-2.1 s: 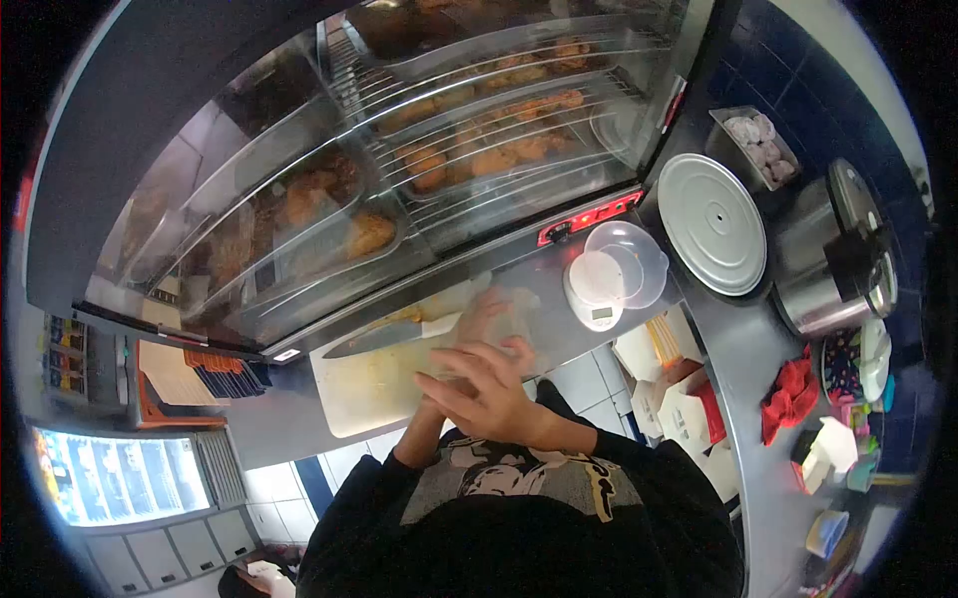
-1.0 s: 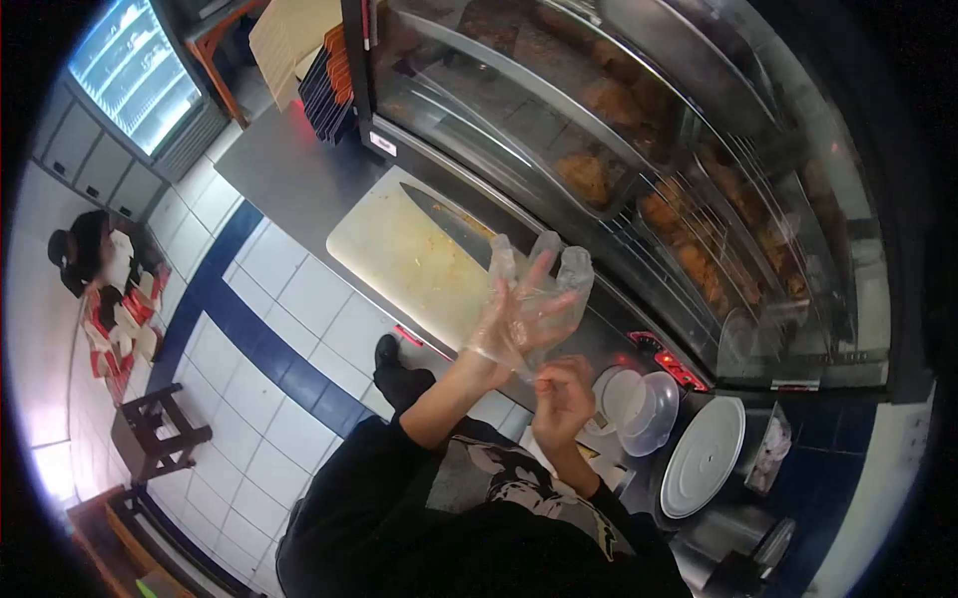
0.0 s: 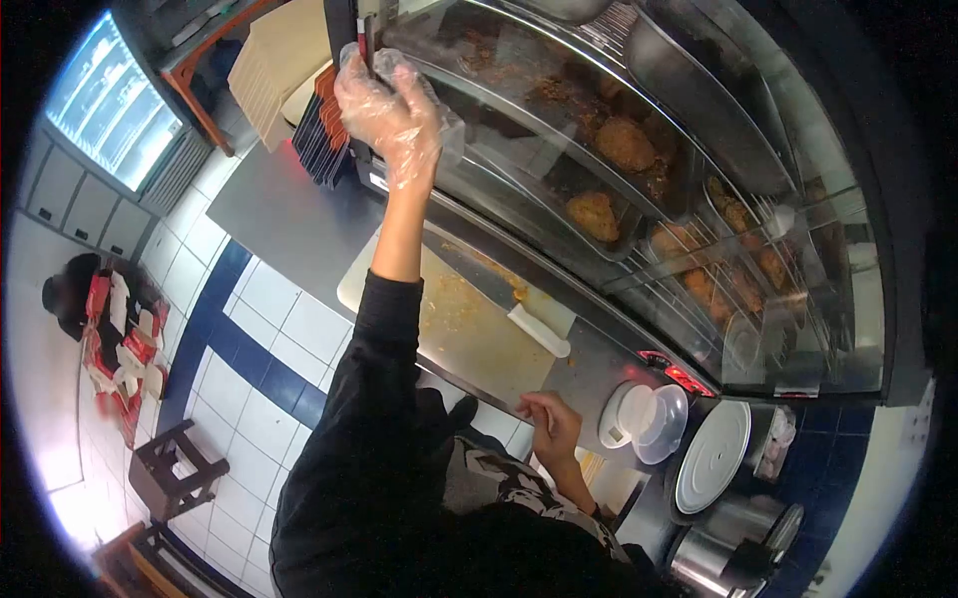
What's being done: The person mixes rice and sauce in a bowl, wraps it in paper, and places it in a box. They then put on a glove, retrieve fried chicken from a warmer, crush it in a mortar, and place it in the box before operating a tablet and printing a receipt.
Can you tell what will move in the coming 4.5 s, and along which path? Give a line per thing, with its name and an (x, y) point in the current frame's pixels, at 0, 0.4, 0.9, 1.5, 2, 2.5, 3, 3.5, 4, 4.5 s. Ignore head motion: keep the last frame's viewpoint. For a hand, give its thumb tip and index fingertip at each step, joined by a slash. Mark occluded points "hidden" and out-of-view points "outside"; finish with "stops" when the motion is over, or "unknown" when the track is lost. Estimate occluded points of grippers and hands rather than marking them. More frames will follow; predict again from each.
sliding glass door with red handle: (531, 135) (689, 220) (745, 263) (745, 263) (749, 272) (757, 279) (735, 281) stops
brown fried chicken piece: (624, 144) (624, 144) (623, 145) (630, 131) (461, 206) (456, 142) (577, 73) hidden hidden hidden
golden fried chicken piece: hidden hidden hidden hidden (643, 148) (643, 148) (643, 148) (647, 154) (590, 167) (449, 184)
left hand: (413, 64)/(352, 49) (578, 204)/(572, 148) (654, 156)/(616, 129) (588, 137)/(625, 100) (445, 200)/(444, 181) (461, 169)/(449, 117) (596, 116)/(603, 75) (644, 163)/(629, 138) (575, 102)/(602, 145) (423, 161)/(466, 152)
right hand: (529, 405)/(522, 398) (461, 391)/(456, 400) (527, 388)/(510, 398) (555, 371)/(541, 375) (672, 291)/(689, 274) (656, 292)/(674, 275) (606, 362)/(622, 351) (592, 388)/(602, 376) (601, 381)/(608, 370) (650, 329)/(670, 314)

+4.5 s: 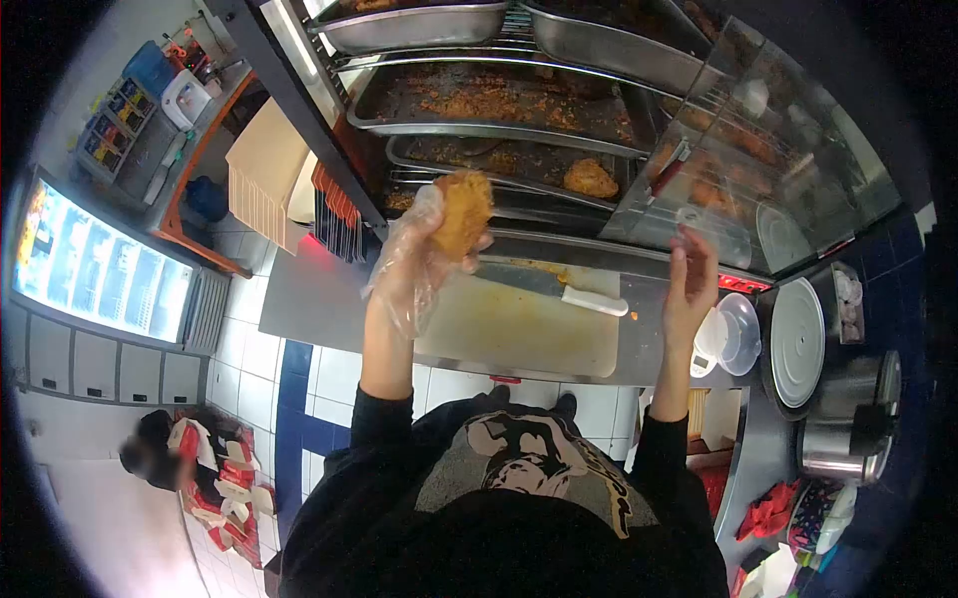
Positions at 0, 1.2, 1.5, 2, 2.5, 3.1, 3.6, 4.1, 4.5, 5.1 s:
sliding glass door with red handle: (733, 172) (733, 172) (733, 172) (733, 172) (732, 174) (568, 140) (467, 126) (807, 214) stops
golden fried chicken piece: (461, 212) (587, 149) (582, 119) (582, 119) (582, 119) (582, 119) (582, 119) (582, 119) (582, 119) hidden
crispy fried chicken piece: hidden hidden hidden (452, 72) (393, 84) (268, 219) (207, 319) (278, 294) (644, 250) (820, 334)
left hand: (435, 204)/(462, 182) (583, 159)/(575, 106) (556, 104)/(511, 92) (501, 108)/(490, 74) (421, 116)/(373, 89) (264, 240)/(273, 210) (223, 317)/(231, 283) (304, 255)/(343, 244) (601, 239)/(617, 235) (801, 336)/(796, 305)
right hand: (674, 251)/(685, 230) (641, 222)/(651, 213) (640, 222)/(649, 212) (635, 225)/(641, 216) (634, 230)/(637, 219) (417, 238)/(417, 223) (342, 236)/(344, 222) (489, 294)/(485, 276) (735, 370)/(740, 360) (816, 362)/(822, 358)

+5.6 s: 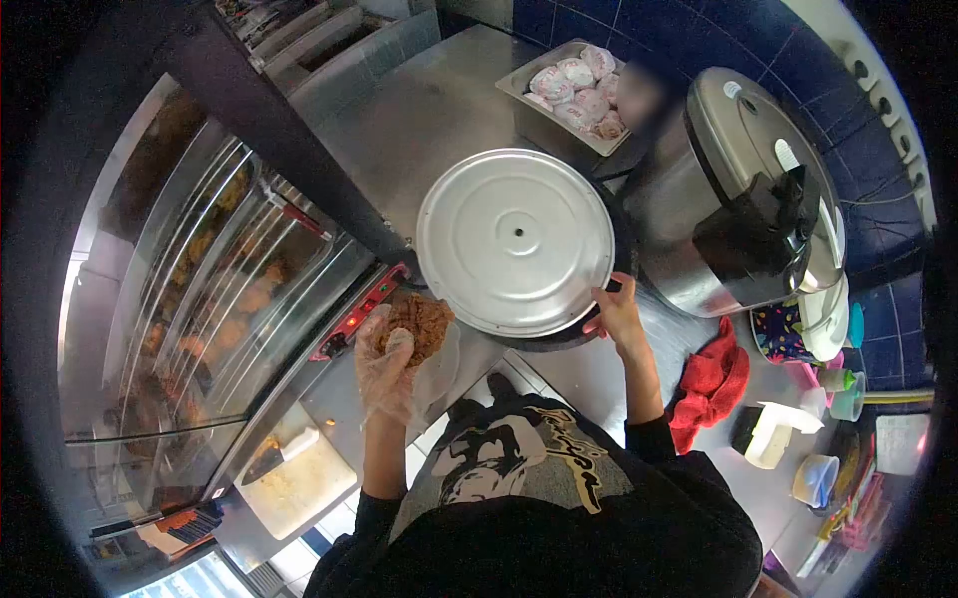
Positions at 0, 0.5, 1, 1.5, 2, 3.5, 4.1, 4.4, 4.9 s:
crispy fried chicken piece: (415, 326) (428, 324) (435, 322) (510, 273) (518, 266) (518, 266) (522, 267) (532, 269) (554, 262)
round metal lid: (516, 241) (483, 191) (442, 157) stops
dark stone pestle: hidden hidden (544, 243) (556, 242) (624, 222) (545, 258) (553, 251) (566, 251) (620, 300)
left hand: (409, 343)/(378, 313) (420, 335)/(394, 312) (432, 331)/(403, 308) (516, 278)/(494, 259) (462, 244)/(456, 231) (428, 280)/(408, 247) (511, 307)/(504, 226) (539, 305)/(527, 224) (550, 283)/(565, 252)
right hand: (593, 288)/(613, 275) (556, 214)/(578, 206) (548, 204)/(556, 182) (572, 258)/(572, 233) (602, 230)/(610, 200) (531, 259)/(542, 236) (543, 245)/(557, 225) (555, 249)/(569, 234) (607, 290)/(627, 283)

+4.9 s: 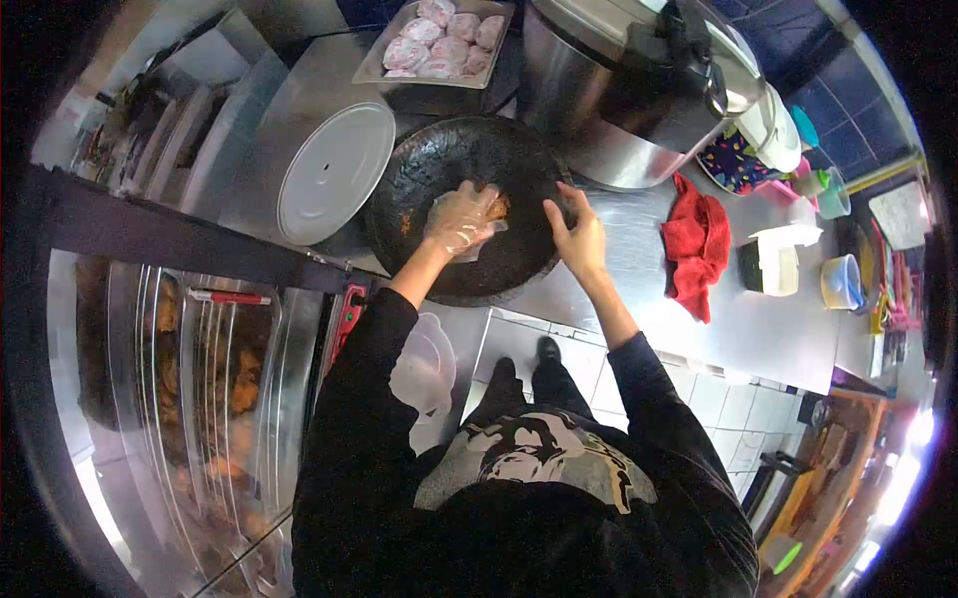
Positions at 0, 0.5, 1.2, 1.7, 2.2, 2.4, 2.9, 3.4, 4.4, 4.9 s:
crispy fried chicken piece: (488, 208) (452, 189) (803, 260) (802, 287) (864, 367) (876, 365) (897, 395) hidden hidden hidden
dark stone pestle: (563, 208) (534, 217) hidden hidden hidden hidden hidden hidden hidden hidden
open paper takeaway box: (777, 260) (777, 260) (777, 260) (777, 260) (847, 343) (861, 335) (872, 327) stops
left hand: (494, 228)/(492, 193) (435, 162)/(468, 158) (806, 265)/(798, 264) (798, 303)/(790, 299) (855, 375)/(851, 373) (867, 370)/(864, 365) (882, 419)/(883, 418) (883, 440)/(885, 439) (881, 450)/(882, 449) (882, 448)/(883, 446)
right hand: (547, 205)/(562, 189) (516, 245)/(516, 210) (755, 467)/(770, 457) (778, 458)/(785, 449) (761, 487)/(756, 487) (775, 479)/(767, 478) (872, 468)/(872, 470) (877, 466)/(878, 469) (859, 486)/(862, 487) (861, 483)/(861, 487)

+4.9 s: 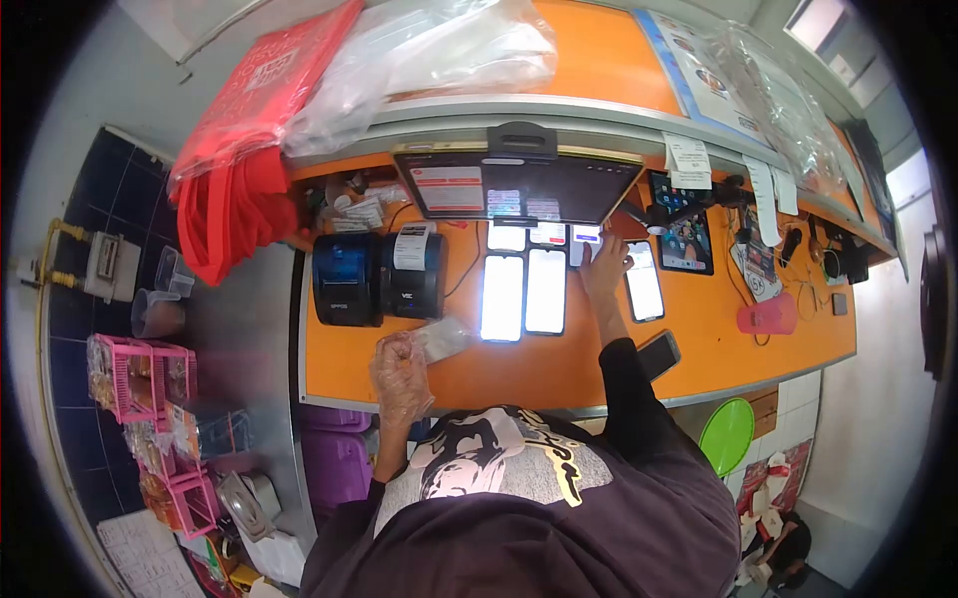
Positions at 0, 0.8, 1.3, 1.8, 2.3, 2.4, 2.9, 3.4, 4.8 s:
black smartphone: (585, 244) (598, 292) stops
printed paper receipt: (410, 248) (410, 248) (410, 248) (391, 269) (369, 270) (369, 270) (371, 270) (379, 334) (379, 400)
left hand: (418, 352)/(411, 353) (404, 347)/(398, 354) (423, 327)/(416, 313) (434, 339)/(428, 327) (424, 335)/(420, 325) (424, 336)/(419, 325) (429, 338)/(421, 316) (436, 344)/(425, 320) (413, 428)/(395, 431)
right hand: (588, 248)/(602, 235) (590, 323)/(604, 308) (470, 274)/(484, 248) (400, 313)/(402, 272) (437, 280)/(454, 251) (437, 277)/(451, 245) (396, 282)/(405, 237) (415, 333)/(418, 301) (396, 391)/(380, 380)

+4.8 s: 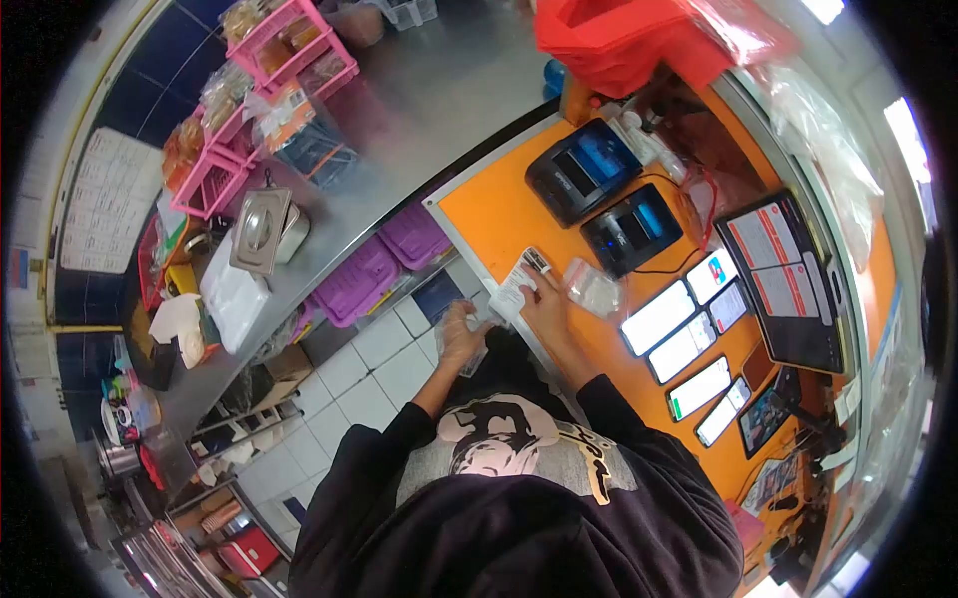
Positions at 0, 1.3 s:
printed paper receipt: (518, 284) (307, 373)
left hand: (489, 323)/(472, 310) (489, 339)/(490, 332)
right hand: (523, 287)/(524, 266) (394, 359)/(415, 305)

